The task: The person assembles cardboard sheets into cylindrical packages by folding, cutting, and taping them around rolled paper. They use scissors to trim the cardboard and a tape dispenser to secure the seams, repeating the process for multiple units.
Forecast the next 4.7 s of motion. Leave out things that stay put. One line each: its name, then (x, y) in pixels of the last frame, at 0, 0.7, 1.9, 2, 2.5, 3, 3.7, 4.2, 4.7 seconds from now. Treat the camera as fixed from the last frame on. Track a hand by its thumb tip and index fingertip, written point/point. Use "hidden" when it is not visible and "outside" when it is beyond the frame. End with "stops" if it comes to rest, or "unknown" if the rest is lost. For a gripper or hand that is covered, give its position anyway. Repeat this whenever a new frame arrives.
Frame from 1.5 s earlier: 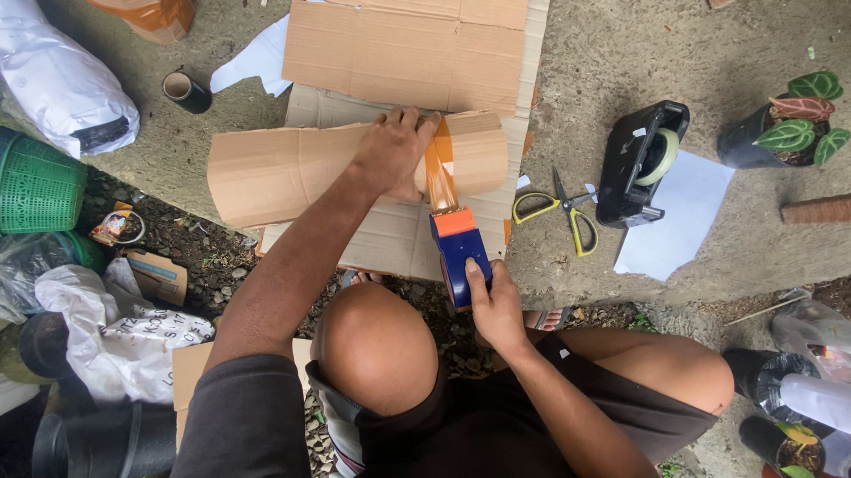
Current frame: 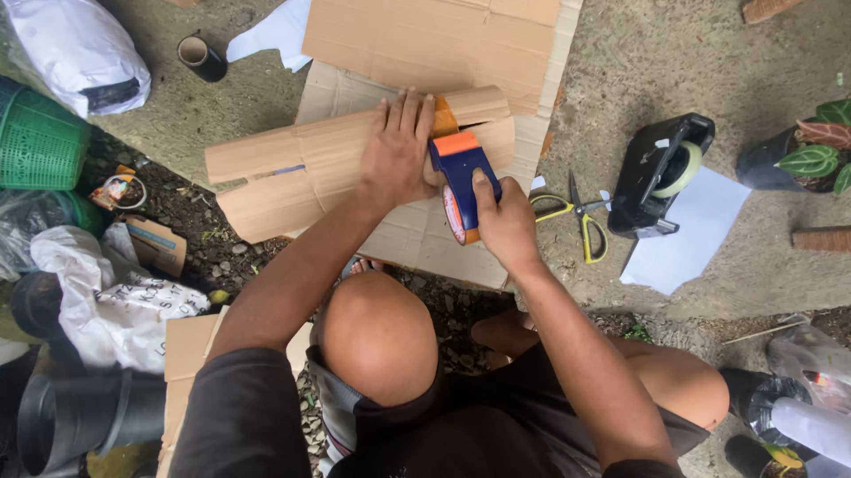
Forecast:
rolled cardboard tube with paper-wrapped plant inside: (362, 162) (361, 160) (354, 150) (350, 146) (349, 136) (349, 134) (346, 160) (354, 158) (356, 153)
blue and orange handheld tape dispenser: (464, 183) (467, 239) (451, 128) (446, 120) (441, 124) (452, 179) (452, 136) (452, 142) (473, 206)
left hand: (440, 190)/(425, 96) (430, 182)/(419, 97) (430, 183)/(394, 94) (428, 165)/(395, 75) (431, 154)/(383, 68) (422, 157)/(388, 69) (436, 188)/(391, 83) (443, 167)/(411, 74) (435, 179)/(429, 84)
right hand: (479, 175)/(490, 200) (480, 238)/(490, 254) (462, 86)/(480, 129) (458, 81)/(476, 122) (449, 94)/(470, 126) (464, 168)/(479, 192) (463, 92)/(483, 136) (435, 152)/(463, 103) (458, 213)/(486, 164)

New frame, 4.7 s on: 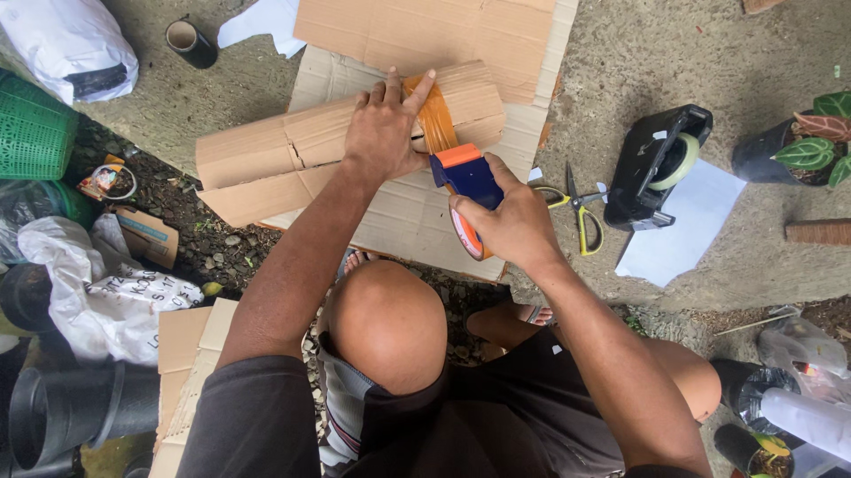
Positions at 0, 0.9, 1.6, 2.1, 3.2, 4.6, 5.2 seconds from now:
rolled cardboard tube with paper-wrapped plant inside: (351, 142) (346, 138) (337, 140) (380, 159) (511, 169) (434, 38) (411, 40)
blue and orange handheld tape dispenser: (469, 197) (458, 239) (561, 138) (550, 153) hidden (614, 271) hidden
left hand: (431, 169)/(425, 71) (449, 166)/(423, 78) (412, 181)/(427, 77) (386, 234)/(439, 174) (447, 255)/(399, 159) (329, 109)/(407, 41) (365, 178)/(437, 106)
right hand: (454, 203)/(483, 154) (445, 228)/(439, 218) (529, 161)/(579, 119) (508, 178)/(551, 141) (488, 231)/(517, 174) (567, 296)/(677, 281) (491, 266)/(621, 222)

